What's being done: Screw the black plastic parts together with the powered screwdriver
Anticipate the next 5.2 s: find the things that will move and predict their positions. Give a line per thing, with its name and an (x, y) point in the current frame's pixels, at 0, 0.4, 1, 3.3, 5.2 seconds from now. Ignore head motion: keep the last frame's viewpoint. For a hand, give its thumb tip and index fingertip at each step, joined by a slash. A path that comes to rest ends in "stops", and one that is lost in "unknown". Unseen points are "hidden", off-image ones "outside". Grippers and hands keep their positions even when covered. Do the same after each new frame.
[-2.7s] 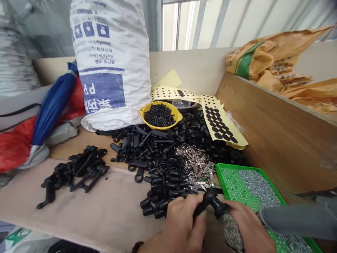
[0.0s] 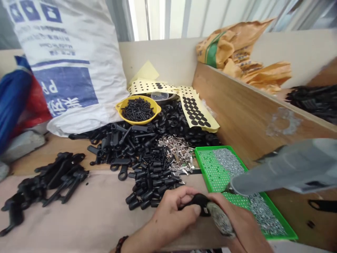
grey powered screwdriver: (290, 169) (307, 184) outside outside (329, 230)
black plastic crank assembly: (199, 204) (215, 203) (219, 203) (218, 200) (217, 196)
left hand: (202, 211)/(205, 203) (219, 203)/(219, 204) (222, 205)/(221, 204) (218, 202)/(219, 204) (222, 206)/(220, 202)

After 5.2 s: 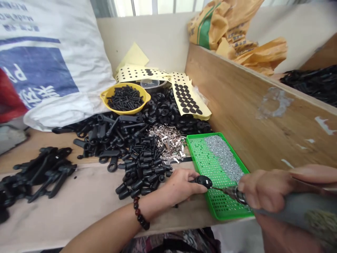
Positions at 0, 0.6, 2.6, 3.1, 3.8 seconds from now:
grey powered screwdriver: (300, 207) (276, 188) (228, 168) stops
left hand: (207, 190)/(207, 187) (208, 191)/(207, 189) (108, 161)/(113, 153) (162, 192)/(162, 194) (180, 190)/(171, 194)
right hand: (316, 191)/(298, 179) (264, 176)/(249, 163) (193, 168)/(176, 158) (190, 171)/(181, 168) (183, 167)/(176, 167)

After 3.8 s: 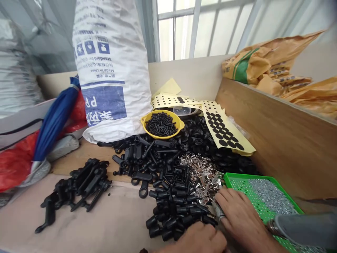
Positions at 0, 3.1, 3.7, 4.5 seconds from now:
round black plastic base: hidden (191, 186) (206, 202) (211, 212)
small metal strip: hidden (213, 201) (224, 204) (222, 216)
left hand: (227, 245)/(215, 246) (188, 186)/(193, 188) (217, 217)/(206, 202) (221, 227)/(219, 206)
right hand: (227, 211)/(217, 208) (224, 205)/(216, 213) (247, 228)/(230, 212) (252, 234)/(230, 223)

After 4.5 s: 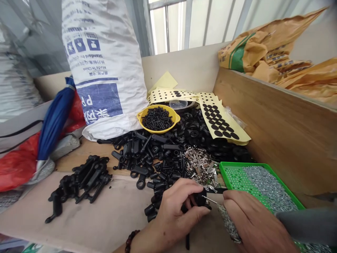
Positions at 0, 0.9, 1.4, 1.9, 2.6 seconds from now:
round black plastic base: (200, 197) (200, 204) (202, 211) (210, 221) (207, 230)
small metal strip: (210, 200) (197, 208) (196, 211) (206, 223) (205, 230)
left hand: (208, 210)/(207, 191) (204, 206)/(205, 195) (209, 217)/(207, 201) (215, 230)/(211, 213) (210, 234)/(209, 220)
right hand: (235, 214)/(217, 206) (226, 216)/(215, 213) (225, 223)/(207, 215) (228, 231)/(206, 218) (228, 238)/(206, 221)

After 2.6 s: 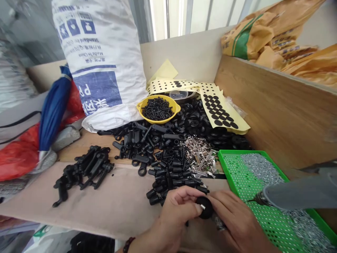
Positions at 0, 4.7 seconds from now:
left hand: (207, 210)/(206, 198) (212, 191)/(217, 205)

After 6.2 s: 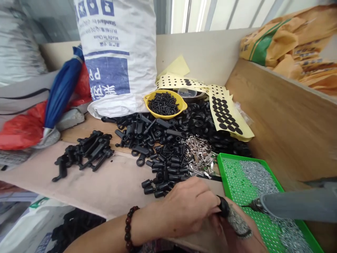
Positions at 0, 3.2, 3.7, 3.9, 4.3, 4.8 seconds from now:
round black plastic base: (223, 207) hidden hidden hidden (212, 184) (217, 179)
black plastic sleeve: hidden hidden hidden hidden (202, 179) (210, 174)
black plastic lever arm: (142, 150) (135, 161) (138, 149) (159, 155) (197, 182) (197, 175)
left hand: (219, 209)/(216, 211) (133, 159)/(140, 158) (137, 154)/(144, 154) (161, 164)/(160, 160) (202, 192)/(204, 181) (195, 193)/(204, 166)

